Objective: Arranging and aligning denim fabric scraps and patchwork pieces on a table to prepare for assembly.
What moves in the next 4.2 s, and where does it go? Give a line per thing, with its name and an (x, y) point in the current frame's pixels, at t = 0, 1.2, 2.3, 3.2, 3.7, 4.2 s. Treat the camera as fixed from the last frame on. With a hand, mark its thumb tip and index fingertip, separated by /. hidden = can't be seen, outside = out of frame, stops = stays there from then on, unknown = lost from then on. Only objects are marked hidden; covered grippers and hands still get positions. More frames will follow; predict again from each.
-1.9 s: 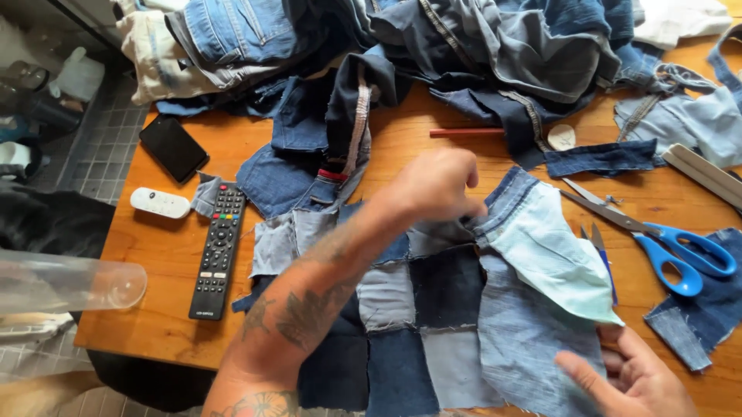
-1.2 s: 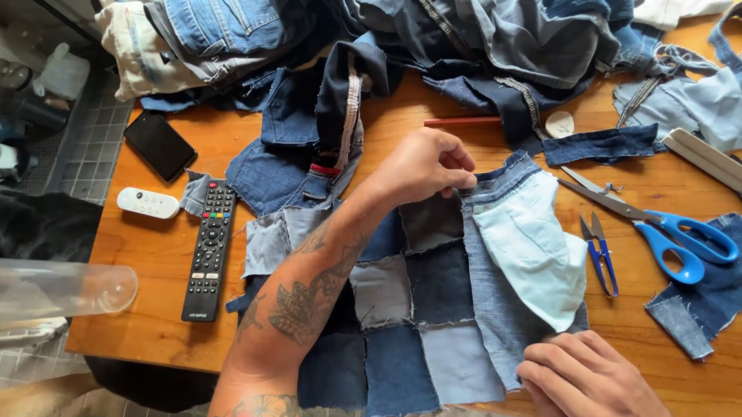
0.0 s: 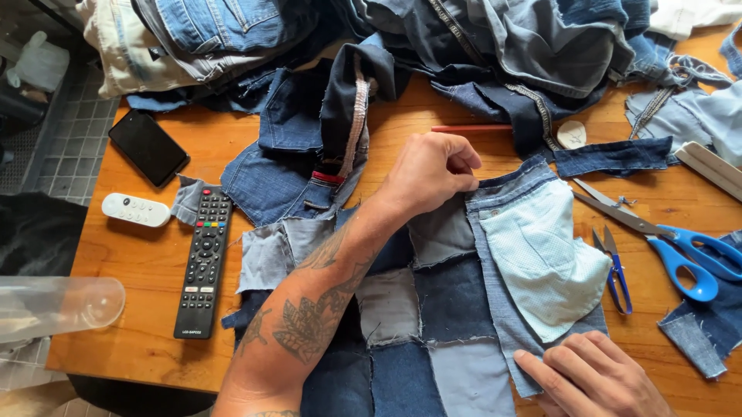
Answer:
left hand: (475, 186)/(479, 169) (484, 178)/(486, 164) (479, 182)/(481, 165) (449, 205)/(462, 194) (465, 195)/(470, 197) (467, 195)/(471, 199)
right hand: (535, 379)/(519, 353) (555, 374)/(535, 348) (538, 367)/(528, 345) (539, 366)/(533, 362) (527, 383)/(510, 374) (474, 413)/(514, 386)

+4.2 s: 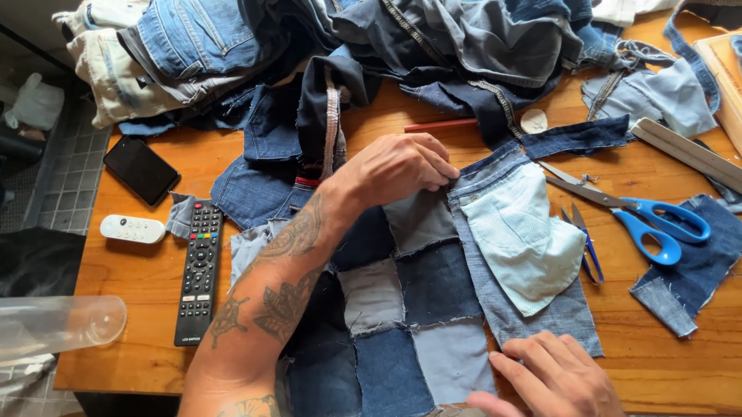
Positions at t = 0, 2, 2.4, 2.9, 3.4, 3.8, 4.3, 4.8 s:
light denim scrap with pocket lining: (522, 249) hidden hidden hidden hidden hidden hidden (579, 292)
checkered denim patchwork panel: (371, 301) (382, 298) (395, 299) (394, 297) (393, 298) (396, 292) (404, 291) (408, 289)
left hand: (442, 188)/(446, 191) (471, 180)/(469, 183) (482, 197)/(475, 192) (474, 190)/(476, 178) (455, 196)/(473, 185) (453, 178)/(459, 159) (454, 187)/(458, 155) (456, 173)/(453, 150)
right hand: (462, 391)/(497, 361) (510, 397)/(525, 396) (515, 373)/(531, 394) (513, 382)/(532, 392) (518, 380)/(537, 387) (532, 366)/(545, 379) (555, 365)/(550, 363) (560, 364)/(552, 326)

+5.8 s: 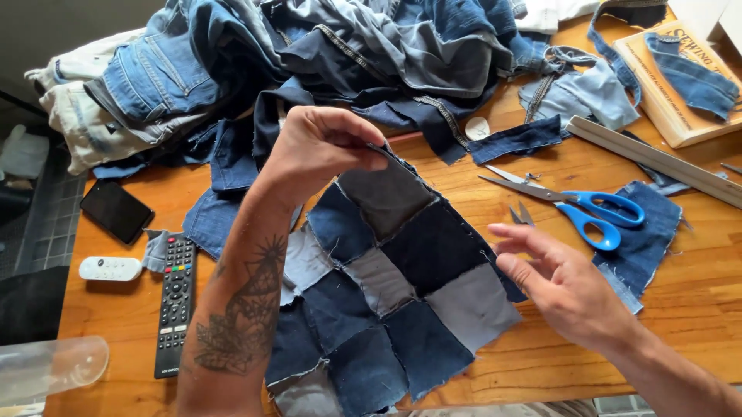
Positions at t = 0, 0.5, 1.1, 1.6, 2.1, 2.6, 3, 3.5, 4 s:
light denim scrap with pocket lining: (508, 281) hidden hidden hidden hidden hidden hidden (397, 175) hidden
checkered denim patchwork panel: (373, 290) (377, 286) (374, 285) (378, 282) (377, 282) (384, 284) (384, 291) (392, 292) (391, 288)
left hand: (385, 166)/(382, 143) (385, 167)/(379, 144) (386, 162)/(383, 141) (386, 164)/(384, 143) (389, 164)/(388, 142) (392, 162)/(388, 126) (450, 167)/(461, 151) (465, 211)/(450, 211) (464, 206)/(456, 182)
right hand: (503, 262)/(487, 230) (488, 294)/(497, 289) (504, 288)/(505, 289) (511, 291)/(518, 294) (515, 297)/(506, 287) (523, 301)/(516, 292) (480, 355)/(499, 359) (488, 350)/(498, 349) (494, 346)/(499, 349)

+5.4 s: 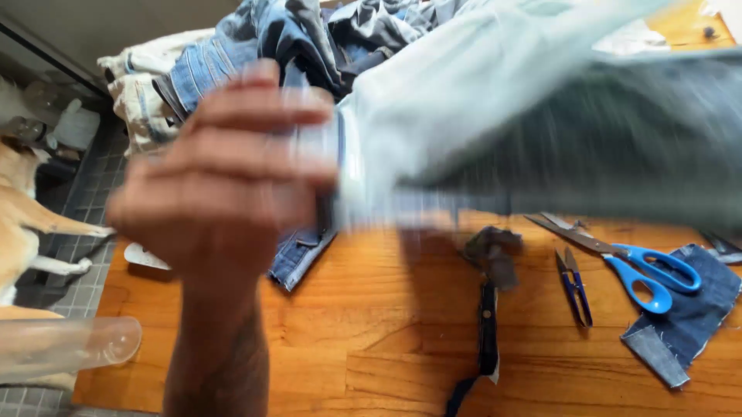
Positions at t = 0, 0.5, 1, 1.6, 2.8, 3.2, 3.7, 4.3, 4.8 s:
light denim scrap with pocket lining: (499, 116) (456, 319) (454, 330) (455, 329) (454, 333) (451, 334) (456, 334) (455, 336) (452, 339)
checkered denim patchwork panel: (568, 156) (459, 236) (454, 249) (454, 248) (454, 254) stops
narrow dark denim strip: (487, 324) (487, 324) (487, 324) (487, 324) outside hidden hidden hidden hidden
left hand: (307, 185)/(314, 180) (380, 366)/(385, 375) (388, 416)/(382, 392) (373, 382)/(373, 385) (434, 388)/(427, 383) (432, 394)/(427, 388) (390, 391)/(383, 375) (362, 385)/(366, 385) (366, 393)/(364, 390)

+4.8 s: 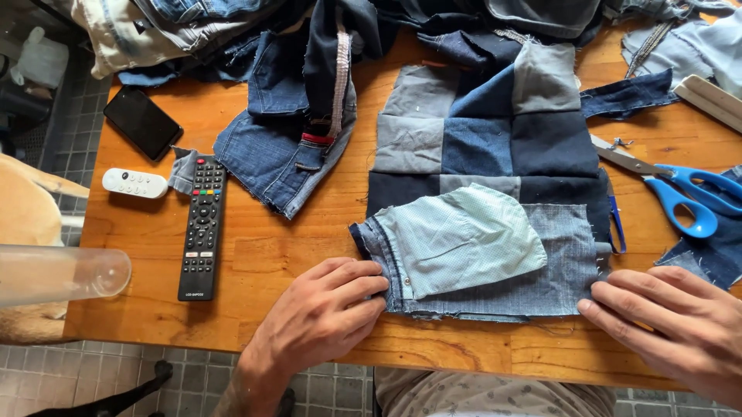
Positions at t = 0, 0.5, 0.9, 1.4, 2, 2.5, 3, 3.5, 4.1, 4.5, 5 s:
light denim scrap with pocket lining: (478, 255) (492, 234) (510, 216) (496, 212) (492, 213) (492, 219) (482, 221) (480, 223) (468, 246) (460, 249) (459, 255)
checkered denim patchwork panel: (482, 162) (489, 153) (492, 135) (479, 135) (476, 135) (478, 138) (467, 140) (464, 140) (458, 139) stops
left hand: (383, 308)/(381, 306) (442, 291)/(470, 251) (438, 304)/(464, 248) (417, 290)/(428, 285) (409, 281)/(421, 276) (397, 291)/(406, 288) (384, 276)/(393, 281) (383, 282)/(393, 278) (379, 286)/(388, 284) (372, 285)/(378, 282) (365, 286)/(364, 287)
right hand: (625, 326)/(584, 301) (543, 288)/(544, 228) (561, 286)/(545, 256) (495, 283)/(483, 271) (503, 279)/(485, 272) (512, 295)/(489, 283) (511, 297)/(484, 277) (530, 301)/(492, 283) (421, 204)/(420, 182) (422, 196)/(425, 191) (416, 201)/(422, 197)

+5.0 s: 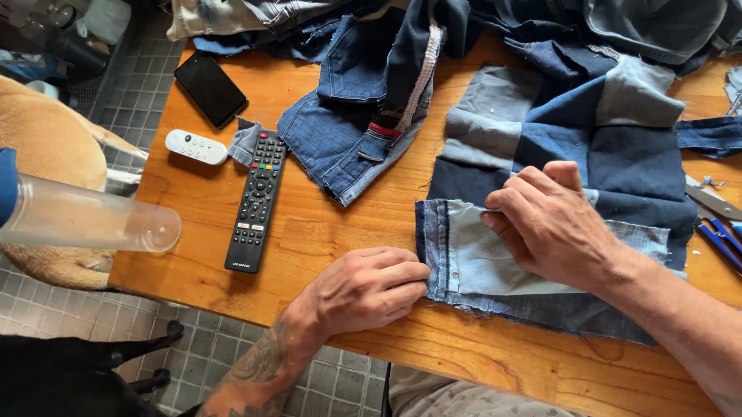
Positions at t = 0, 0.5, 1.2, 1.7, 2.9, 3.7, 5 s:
light denim scrap with pocket lining: (527, 275) (524, 276) (537, 256) (545, 264) (599, 280) (585, 279) (543, 307)
checkered denim patchwork panel: (561, 151) (561, 151) (561, 151) (561, 151) (579, 177) (595, 170) (470, 266)
left hand: (421, 288)/(420, 289) (412, 287)/(414, 287) (419, 301)/(431, 282) (445, 322)/(436, 312) (583, 303)/(620, 279) (593, 317)/(636, 270) (411, 279)/(381, 291)
right hand: (486, 212)/(493, 209) (488, 212)/(495, 210) (581, 333)/(583, 315) (502, 379)/(505, 338) (687, 341)/(685, 326) (631, 377)/(649, 310) (603, 266)/(596, 236)

